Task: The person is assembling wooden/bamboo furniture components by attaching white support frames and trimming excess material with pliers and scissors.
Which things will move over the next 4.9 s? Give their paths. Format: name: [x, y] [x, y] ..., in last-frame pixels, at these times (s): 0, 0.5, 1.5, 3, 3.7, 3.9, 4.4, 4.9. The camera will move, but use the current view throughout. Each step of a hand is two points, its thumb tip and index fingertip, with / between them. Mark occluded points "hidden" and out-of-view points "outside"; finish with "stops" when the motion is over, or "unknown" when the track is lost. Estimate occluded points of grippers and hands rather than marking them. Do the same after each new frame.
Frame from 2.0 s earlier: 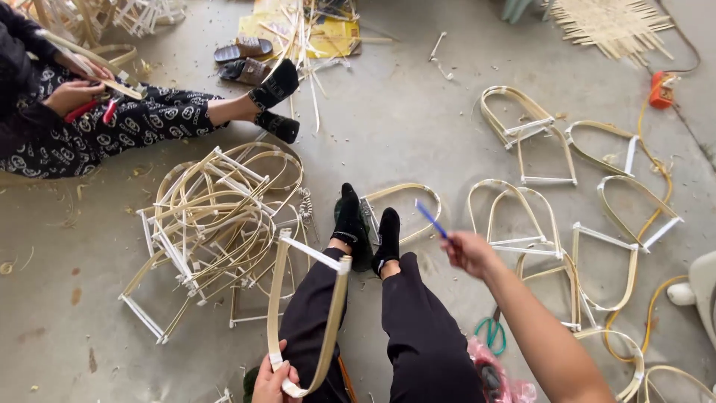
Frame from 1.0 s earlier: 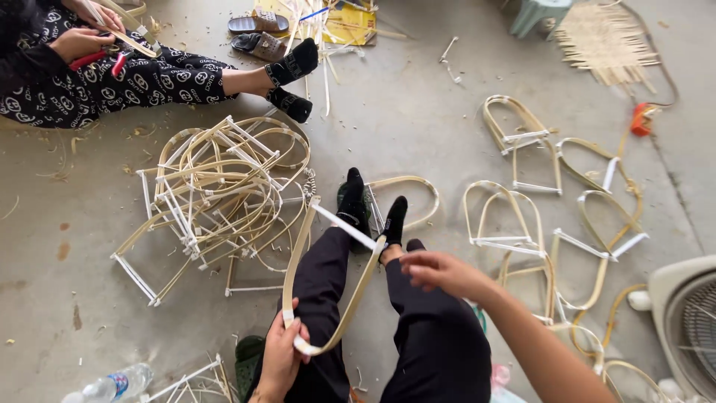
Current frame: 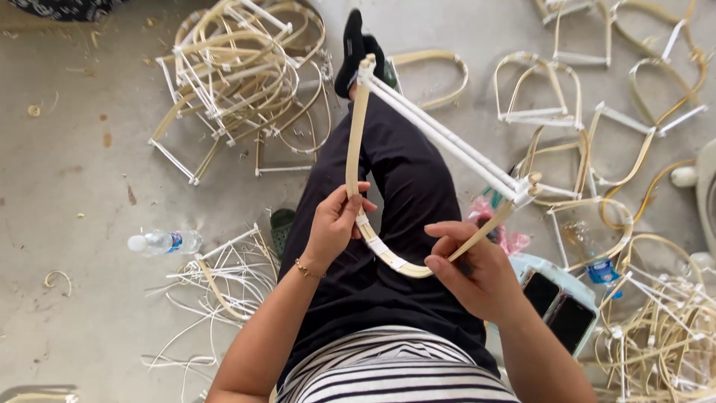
U-shaped bamboo frame with white crossbar: [427, 179] [396, 204] [406, 218] [414, 181] hidden hidden hidden hidden
U-shaped bamboo frame with white crossbar: [556, 161] [556, 161] [556, 161] [556, 161] [556, 161] [556, 161] [533, 131] [434, 151]
left hand: [357, 197]/[368, 188] [356, 181]/[364, 172] [347, 173]/[357, 182] [341, 206]/[344, 193] [336, 186]/[325, 159] [334, 177]/[325, 155] [329, 171]/[321, 153] [345, 138]/[348, 117]
right hand: [431, 262]/[431, 230] [417, 267]/[414, 237] [444, 250]/[437, 229] [447, 215]/[437, 189] [470, 174]/[465, 171] [494, 172]/[507, 168] [497, 154]/[505, 151] [476, 234]/[456, 215]

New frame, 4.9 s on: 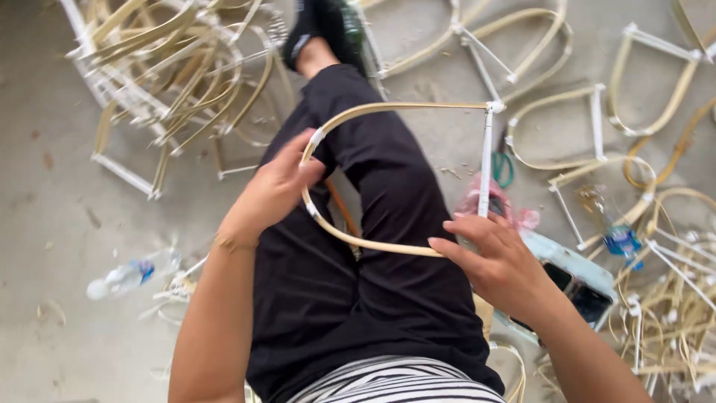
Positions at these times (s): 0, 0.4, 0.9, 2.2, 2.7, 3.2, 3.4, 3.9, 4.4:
U-shaped bamboo frame with white crossbar: [403, 177] [381, 206] [432, 281] [434, 112] [443, 107] [455, 113] [496, 143] [465, 196] [458, 184]
small bottle wrapped in gray cloth: [496, 203] [496, 203] [496, 203] [496, 203] [497, 202] [444, 209] [444, 212] [433, 224] [421, 218]
left hand: [305, 158]/[310, 128] [305, 203]/[308, 180] [309, 248]/[303, 234] [369, 196]/[360, 183] [386, 199]/[375, 193] [403, 206]/[388, 203] [417, 219]/[413, 209] [413, 227]/[425, 224] [409, 224]/[421, 223]
right hand: [464, 257]/[438, 240] [400, 294]/[421, 236] [401, 266]/[393, 253] [533, 221]/[530, 216] [493, 208]/[499, 202] [443, 200]/[431, 201] [440, 200]/[433, 199] [425, 216]/[420, 209] [425, 223]/[422, 211]

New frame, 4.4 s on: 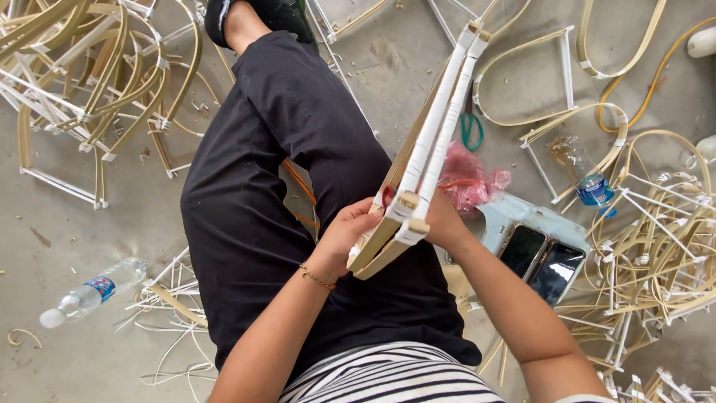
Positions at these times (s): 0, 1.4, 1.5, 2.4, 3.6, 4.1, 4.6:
U-shaped bamboo frame with white crossbar: [416, 162] [362, 141] [341, 143] [312, 133] [301, 151] [274, 171] [294, 172]
small bottle wrapped in gray cloth: [392, 199] [389, 193] [397, 200] [411, 199] [451, 177] [465, 165] [484, 182]
green-handled scissors: [470, 125] [470, 125] [470, 125] [470, 125] [470, 125] [470, 125] [499, 97]
left hand: [380, 208]/[394, 203] [372, 203]/[381, 201] [370, 205]/[384, 200] [371, 205]/[391, 199] [358, 209]/[366, 226] [353, 212]/[353, 230] [360, 237]/[357, 263]
right hand: [397, 204]/[393, 190] [374, 190]/[378, 181] [383, 197]/[378, 185] [403, 203]/[391, 174] [446, 175]/[447, 162] [462, 174]/[479, 149] [475, 124]/[483, 120]

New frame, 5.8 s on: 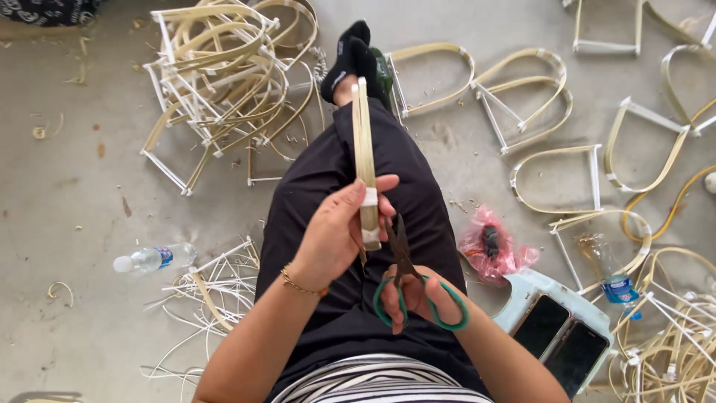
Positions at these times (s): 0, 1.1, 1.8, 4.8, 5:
U-shaped bamboo frame with white crossbar: [365, 162] [338, 194] [377, 275] [371, 198] [371, 198]
green-handled scissors: [409, 280] [508, 238] hidden [532, 215] [532, 215]
left hand: [359, 181]/[392, 178] [362, 271]/[355, 229] [385, 326]/[379, 330] unknown
right hand: [435, 284]/[394, 289] [488, 248]/[489, 249] [396, 360]/[386, 328] [650, 80]/[689, 50] [506, 177]/[511, 170]

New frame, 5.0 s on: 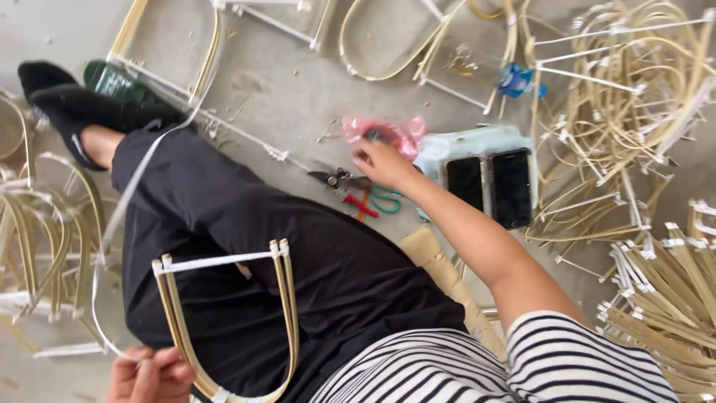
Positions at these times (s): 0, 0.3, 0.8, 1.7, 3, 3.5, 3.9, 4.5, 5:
U-shaped bamboo frame with white crossbar: [229, 325] [229, 325] [229, 325] [229, 325] [229, 325] [265, 349] [295, 342] [281, 351] [285, 358]
green-handled scissors: [378, 196] [365, 179] [376, 220] [371, 194] hidden [311, 399] stops
long white binding strip: hidden [122, 210] [125, 228] [188, 239] hidden [217, 237] [174, 290] [456, 314] [447, 235]
right hand: [357, 163]/[357, 151] [378, 180]/[374, 169] [361, 225]/[356, 198] [388, 202]/[381, 174] unknown

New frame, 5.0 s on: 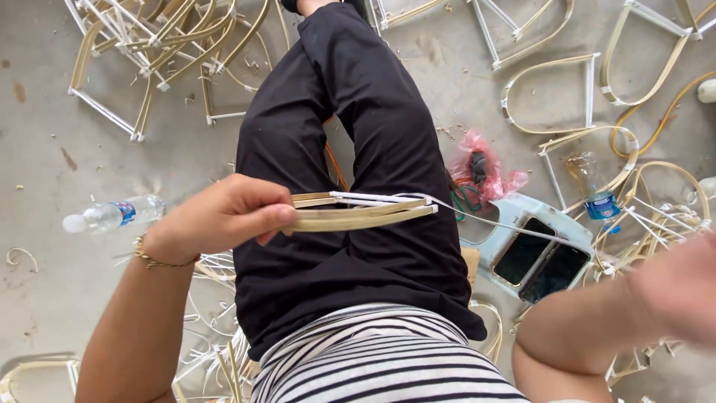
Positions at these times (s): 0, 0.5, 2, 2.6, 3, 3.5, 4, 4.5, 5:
U-shaped bamboo frame with white crossbar: [356, 212] [359, 215] [350, 220] [363, 217] [381, 212] [383, 219] [377, 214] [374, 212] [380, 207]
long white binding strip: [526, 232] [578, 211] [422, 270] [429, 262] [462, 272] [474, 144] [346, 193] [380, 163] [389, 174]
left hand: [291, 210]/[285, 233] [300, 221]/[278, 249] [339, 230]/[308, 254] [348, 222]/[323, 248] [342, 203]/[342, 228] [350, 218]/[351, 238] [347, 210]/[350, 219] [352, 214]/[363, 201] [350, 222]/[366, 196]
right hand: [704, 264]/[690, 257] [438, 166]/[430, 163] [381, 229]/[388, 227] [387, 223]/[401, 217] outside [414, 297]/[428, 295] [361, 254]/[370, 269] [363, 231]/[371, 244] [375, 246]/[387, 243]

